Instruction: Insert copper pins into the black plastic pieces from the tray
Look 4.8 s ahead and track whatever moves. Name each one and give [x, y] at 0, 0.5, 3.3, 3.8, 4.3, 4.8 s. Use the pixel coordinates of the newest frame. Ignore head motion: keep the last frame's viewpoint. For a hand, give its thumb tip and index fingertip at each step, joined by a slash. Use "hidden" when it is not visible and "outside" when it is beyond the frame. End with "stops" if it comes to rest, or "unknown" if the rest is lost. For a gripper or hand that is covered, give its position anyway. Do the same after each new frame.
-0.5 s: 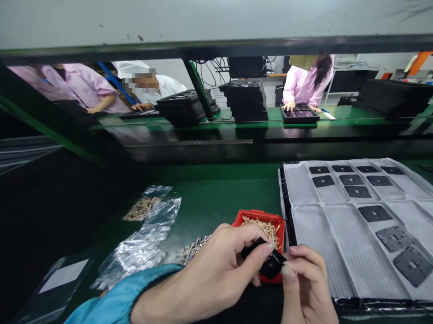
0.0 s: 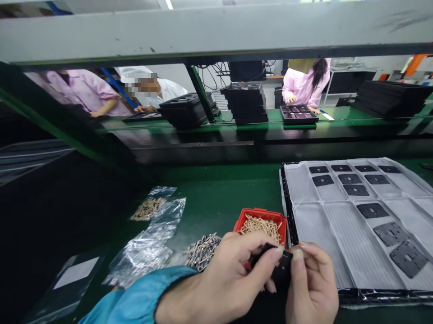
thin black and copper pin strip: hidden hidden [242, 284] outside outside [235, 269]
left hand: [281, 251]/[279, 268] [271, 266]/[283, 278] [233, 282]/[229, 295] outside outside [227, 304]/[235, 292]
right hand: [295, 253]/[297, 248] [289, 266]/[288, 266] unknown

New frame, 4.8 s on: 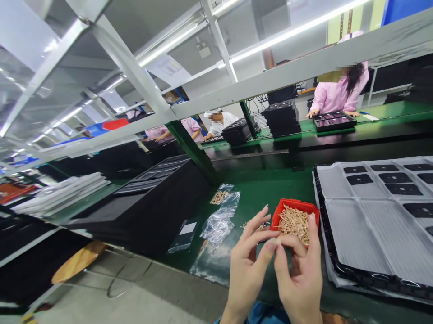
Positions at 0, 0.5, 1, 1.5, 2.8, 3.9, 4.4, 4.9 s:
black plastic plate: [359, 179] [359, 179] [359, 179] [359, 179] [359, 179] [359, 179] [363, 179] [346, 174]
thin black and copper pin strip: [277, 239] [232, 235] [278, 242] [278, 236] [297, 269] [293, 256] [310, 251] [324, 264]
left hand: [274, 238]/[278, 236] [233, 219]/[233, 225] [280, 227]/[283, 236] [291, 228]/[294, 233] [292, 278]/[291, 272] [286, 240]/[298, 248] [365, 180]/[361, 173] [362, 178]/[356, 176]
right hand: [282, 243]/[311, 217] [295, 231]/[310, 208] [294, 225]/[293, 210] [303, 223]/[295, 215] [354, 236]/[350, 240] [303, 237]/[302, 228] [377, 270]/[338, 238] [426, 315]/[383, 267]

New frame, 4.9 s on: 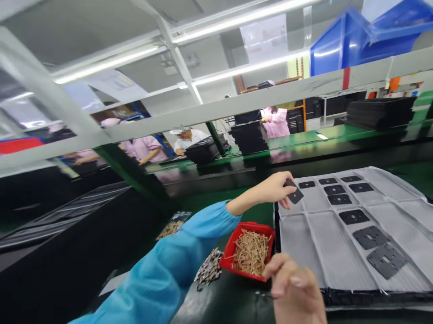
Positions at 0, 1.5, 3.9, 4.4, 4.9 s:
black plastic plate: [293, 191] [226, 257] hidden [234, 274] [238, 270]
thin black and copper pin strip: [266, 293] [252, 254] hidden hidden hidden
left hand: [303, 193]/[301, 192] [227, 251]/[236, 255] unknown
right hand: outside/[295, 287] [249, 259]/[247, 247] unknown

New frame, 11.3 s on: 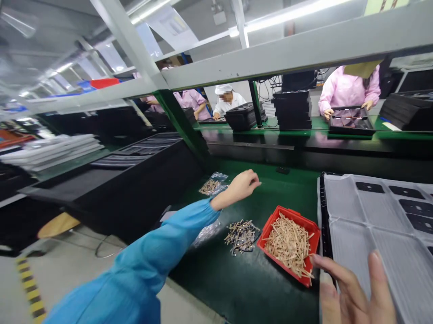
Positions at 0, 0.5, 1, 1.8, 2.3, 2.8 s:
thin black and copper pin strip: hidden hidden hidden hidden [241, 249] [234, 256]
left hand: [264, 184]/[263, 178] [256, 226]/[257, 217] [247, 220]/[247, 212] [250, 243]/[248, 240] [241, 237]/[247, 240] [221, 225]/[226, 235]

